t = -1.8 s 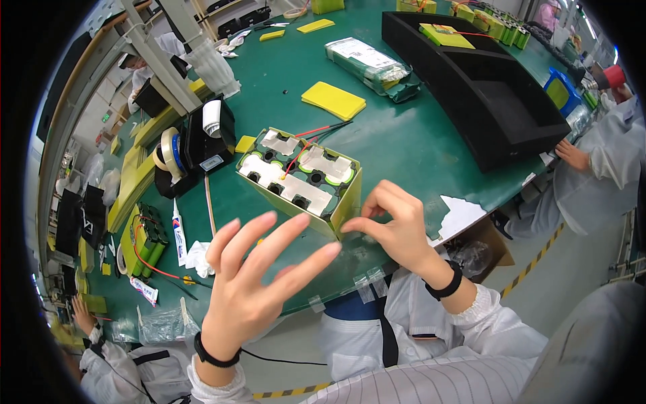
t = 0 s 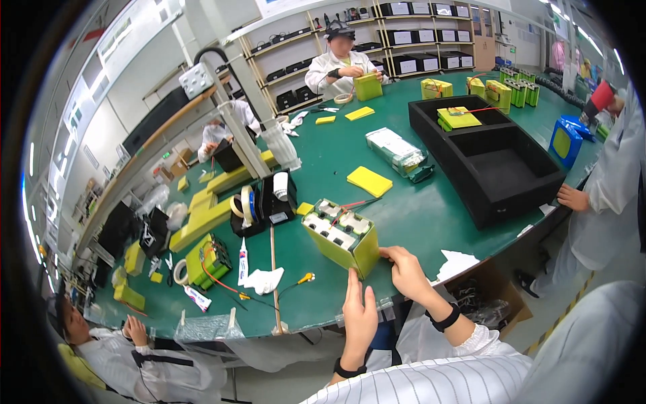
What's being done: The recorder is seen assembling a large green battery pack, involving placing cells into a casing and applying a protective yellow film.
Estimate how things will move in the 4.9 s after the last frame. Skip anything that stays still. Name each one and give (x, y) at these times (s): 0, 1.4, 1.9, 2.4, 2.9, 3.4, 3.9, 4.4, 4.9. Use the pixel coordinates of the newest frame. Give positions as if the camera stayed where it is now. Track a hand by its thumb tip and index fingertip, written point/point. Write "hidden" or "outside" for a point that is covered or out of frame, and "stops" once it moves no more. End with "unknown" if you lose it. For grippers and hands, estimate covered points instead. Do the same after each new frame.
green battery pack with yellow sheets and wires: (341, 237) (325, 245) (347, 253) (350, 249) (362, 245) stops
left hand: (367, 288)/(352, 269) (335, 282)/(302, 266) (343, 296)/(323, 259) (352, 302)/(321, 277) (351, 296)/(331, 268) (354, 296)/(329, 270) (358, 300)/(332, 276) (324, 310)/(316, 288) (332, 313)/(327, 300)
right hand: (395, 263)/(381, 249) (399, 253)/(388, 229) (400, 275)/(389, 215) (386, 269)/(369, 227) (394, 273)/(391, 234) (397, 271)/(398, 230) (398, 268)/(394, 228) (426, 264)/(421, 245) (423, 272)/(423, 261)

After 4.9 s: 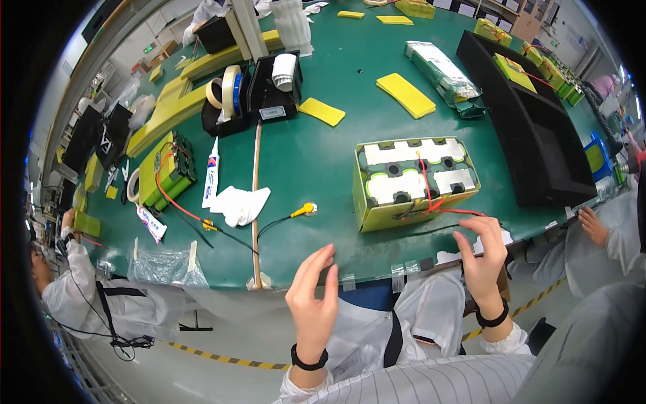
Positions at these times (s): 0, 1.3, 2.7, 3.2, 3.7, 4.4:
green battery pack with yellow sheets and wires: (415, 183) (397, 187) stops
left hand: (333, 267)/(331, 248) (351, 226)/(350, 205) (347, 277)/(341, 255) (378, 307)/(376, 300) (383, 300)/(383, 297) (391, 293)/(399, 294)
right hand: (457, 234)/(465, 224) (427, 218)/(434, 185) (425, 244)/(420, 225) (436, 277)/(442, 272) (411, 296)/(411, 291) (428, 281)/(433, 270)

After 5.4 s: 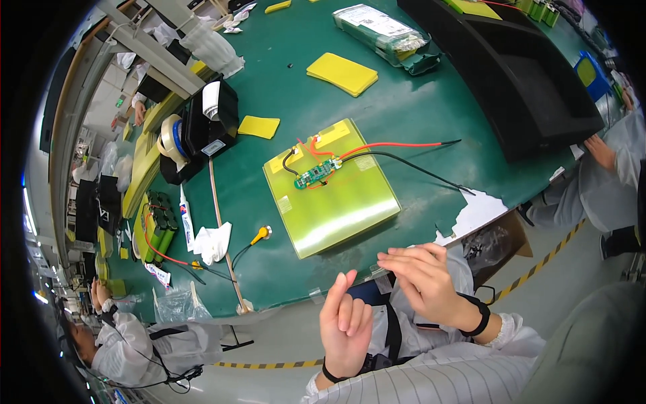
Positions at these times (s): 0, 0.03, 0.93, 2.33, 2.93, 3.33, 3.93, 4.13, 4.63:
strip of clear filament tape: (365, 278) (365, 278) (376, 313) (419, 116) (424, 118) stops
left hand: (332, 280)/(350, 269) (332, 281)/(350, 271) (365, 321)/(364, 319) (326, 245)/(291, 224) (329, 243)/(304, 231) (338, 253)/(324, 234) (333, 241)/(320, 219) (329, 240)/(318, 220) (328, 246)/(331, 237)
right hand: (401, 276)/(384, 264) (402, 276)/(385, 264) (389, 307)/(388, 295) (375, 220)/(426, 137) stops

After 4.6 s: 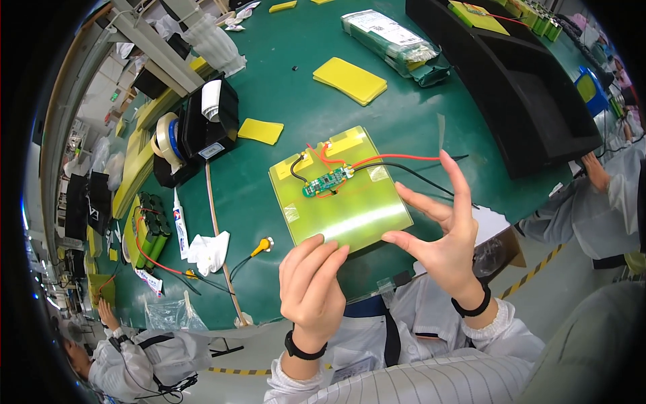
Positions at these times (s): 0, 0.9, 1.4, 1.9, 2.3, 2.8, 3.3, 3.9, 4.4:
strip of clear filament tape: (441, 133) (396, 194) (380, 200) (371, 212) (372, 186) (374, 187) (422, 151) stops
left hand: (335, 259)/(340, 251) (340, 253)/(342, 247) (336, 252)/(339, 249) (341, 250)/(341, 250) (341, 251)/(341, 245) (341, 252)/(341, 243) (344, 246)/(291, 219) (339, 246)/(290, 217) (341, 241)/(291, 208)
right hand: (386, 235)/(443, 155) (387, 237)/(395, 208) (387, 230)/(397, 215) (389, 230)/(389, 215) (379, 239)/(393, 200) (373, 243)/(391, 204) (379, 228)/(428, 166) (378, 233)/(431, 165) (384, 227)/(429, 166)

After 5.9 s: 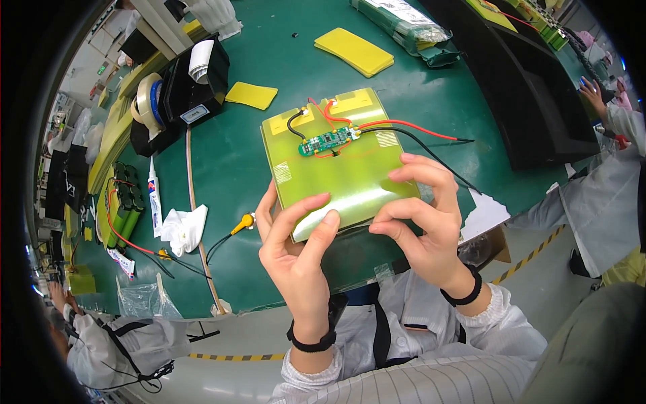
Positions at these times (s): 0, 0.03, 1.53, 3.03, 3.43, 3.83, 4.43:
strip of clear filament tape: (363, 224) (363, 224) (356, 223) (364, 221) (370, 203) (351, 209) (349, 219)
left hand: (332, 216)/(322, 197) (332, 217)/(322, 197) (349, 229)/(319, 196) (314, 214)/(307, 195) (309, 210)/(305, 193) (309, 209)/(307, 196) (316, 207)/(313, 195)
right hand: (370, 229)/(384, 218) (370, 229)/(384, 218) (367, 225)/(383, 218) (377, 229)/(384, 217) (388, 224)/(385, 197) (372, 230)/(367, 203) (363, 221)/(373, 211)

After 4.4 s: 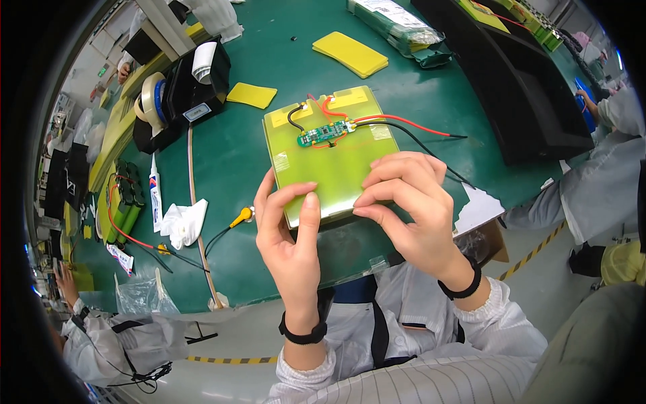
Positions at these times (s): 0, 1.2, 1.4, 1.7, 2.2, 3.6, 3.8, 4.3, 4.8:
strip of clear filament tape: (345, 210) (344, 210) (345, 208) (346, 207) (346, 210) (349, 195) (353, 201) stops
left hand: (313, 199)/(311, 188) (330, 218)/(325, 210) (340, 224)/(329, 210) (342, 224)/(328, 208) (336, 216)/(327, 217) (332, 206)/(314, 196) (330, 212)/(308, 200) (346, 216)/(310, 188) (339, 216)/(304, 188)
right hand: (360, 212)/(369, 201) (359, 206)/(372, 204) (360, 205)/(373, 203) (358, 204)/(371, 202) (359, 208)/(372, 206) (364, 192)/(382, 179) (370, 195)/(381, 187) (366, 205)/(384, 184) (372, 205)/(389, 185)

